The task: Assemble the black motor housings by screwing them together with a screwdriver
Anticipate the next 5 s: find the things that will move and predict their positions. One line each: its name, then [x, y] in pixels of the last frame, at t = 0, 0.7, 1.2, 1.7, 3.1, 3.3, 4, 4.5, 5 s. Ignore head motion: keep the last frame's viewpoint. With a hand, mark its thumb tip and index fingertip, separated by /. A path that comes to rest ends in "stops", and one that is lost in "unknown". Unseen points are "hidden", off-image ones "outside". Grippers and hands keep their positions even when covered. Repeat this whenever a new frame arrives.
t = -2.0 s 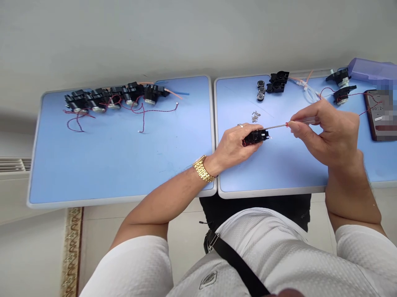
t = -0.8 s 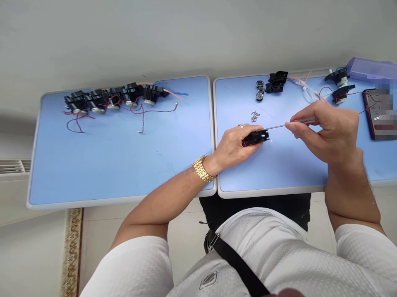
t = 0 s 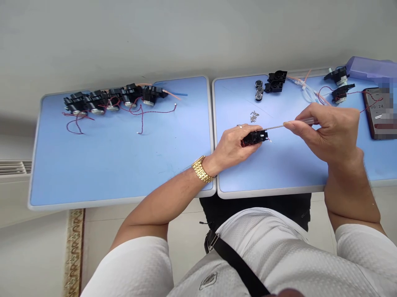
black motor housing: [254, 138] [256, 139] [256, 139] [256, 137] [264, 152] [265, 153] [259, 140] [254, 131] [254, 132]
screwdriver with clear and red handle: [285, 125] [287, 125] [286, 126] [287, 125] [274, 111] [272, 111] [279, 110] [286, 114] [291, 113]
small silver screw: hidden hidden hidden hidden hidden hidden [251, 109] [254, 116] [257, 116]
left hand: [257, 142]/[264, 131] [258, 144]/[264, 133] [258, 143]/[264, 131] [258, 143]/[264, 131] [268, 160]/[274, 150] [268, 160]/[274, 150] [262, 147]/[267, 134] [259, 137]/[262, 123] [258, 137]/[262, 122]
right hand: [282, 122]/[297, 128] [285, 121]/[294, 125] [284, 125]/[295, 130] [288, 122]/[289, 127] [278, 116]/[273, 112] [277, 116]/[270, 112] [284, 112]/[278, 110] [290, 113]/[286, 114] [295, 111]/[291, 113]

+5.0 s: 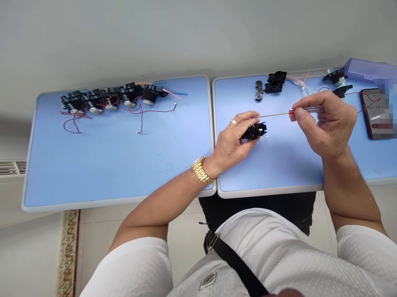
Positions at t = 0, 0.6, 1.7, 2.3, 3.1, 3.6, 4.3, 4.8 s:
black motor housing: [254, 131] [254, 131] [254, 132] [249, 126] [249, 125] [249, 126] [250, 129] [251, 130]
screwdriver with clear and red handle: [292, 112] [291, 112] [289, 113] [303, 122] [289, 131] [286, 132] stops
small silver screw: [258, 116] [258, 116] [257, 118] [254, 124] hidden hidden hidden hidden
right hand: [296, 110]/[292, 112] [295, 109]/[291, 112] [292, 112]/[289, 109] [311, 119]/[305, 116] [290, 134]/[286, 135] [290, 135]/[283, 140] [290, 126]/[283, 129] [281, 132]/[293, 134]

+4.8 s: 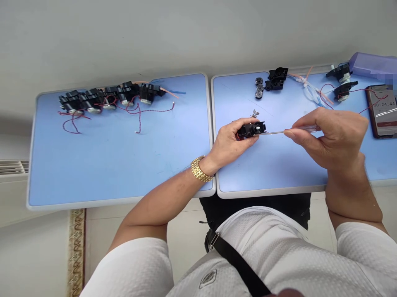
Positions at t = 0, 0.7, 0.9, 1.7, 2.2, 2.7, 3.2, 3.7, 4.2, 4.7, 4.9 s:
right hand: [281, 133]/[294, 134] [280, 130]/[289, 131] [283, 128]/[287, 128] [288, 128]/[282, 124] [279, 132]/[287, 132] [284, 130]/[281, 133] [291, 129]/[281, 129] [281, 133]/[291, 132] [285, 132]/[285, 135] [288, 129]/[282, 120] [284, 133]/[283, 131]

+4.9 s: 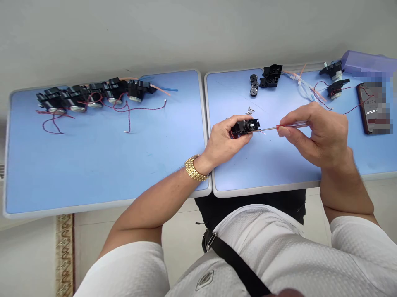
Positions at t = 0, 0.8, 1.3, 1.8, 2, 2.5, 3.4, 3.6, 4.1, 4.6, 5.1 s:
right hand: [279, 130]/[278, 128] [278, 128]/[282, 128] [279, 128]/[277, 126] [282, 124]/[278, 120] [279, 125]/[281, 124] [281, 127]/[278, 121] [277, 124]/[287, 128] [278, 124]/[282, 123] [274, 127]/[287, 130] [281, 125]/[283, 127] [280, 128]/[278, 123]

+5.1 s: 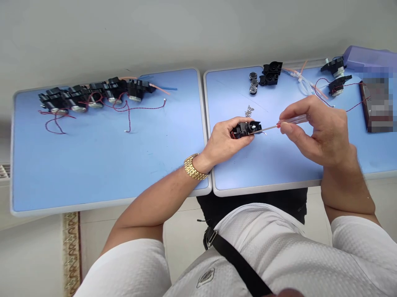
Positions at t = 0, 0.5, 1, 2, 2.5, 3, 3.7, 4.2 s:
black motor housing: [246, 130] [247, 127] [259, 153] [260, 149] [260, 149] [255, 137] [253, 130] [254, 132]
screwdriver with clear and red handle: [280, 125] [289, 123] [287, 99] [271, 106] [272, 105] [286, 102] [292, 104] [294, 105]
small silver screw: hidden hidden hidden hidden [250, 106] [248, 105] [254, 113] [256, 116]
left hand: [253, 137]/[255, 124] [256, 138]/[254, 124] [265, 167]/[273, 151] [264, 160]/[268, 151] [264, 160]/[268, 150] [259, 146]/[263, 133] [258, 137]/[262, 120] [257, 139]/[262, 124]
right hand: [280, 126]/[277, 121] [286, 120]/[293, 126] [287, 104]/[286, 100] [274, 111]/[268, 105] [275, 110]/[269, 105] [289, 103]/[288, 102] [294, 98]/[291, 102] [298, 99]/[301, 104]

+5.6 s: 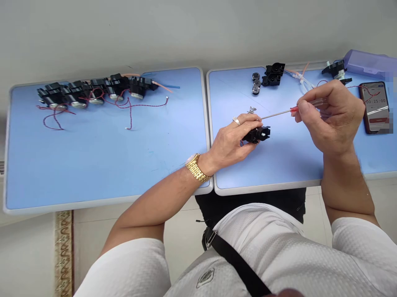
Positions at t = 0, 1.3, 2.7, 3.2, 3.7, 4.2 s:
screwdriver with clear and red handle: [295, 110] [292, 120] [290, 121] [289, 122] [287, 123] [285, 127]
small silver screw: [260, 119] [249, 127] hidden hidden hidden hidden
right hand: [299, 102]/[297, 107] [299, 116]/[294, 112] [297, 117]/[292, 114] [296, 118]/[290, 119] [290, 122]/[285, 125] [282, 123]/[292, 129]

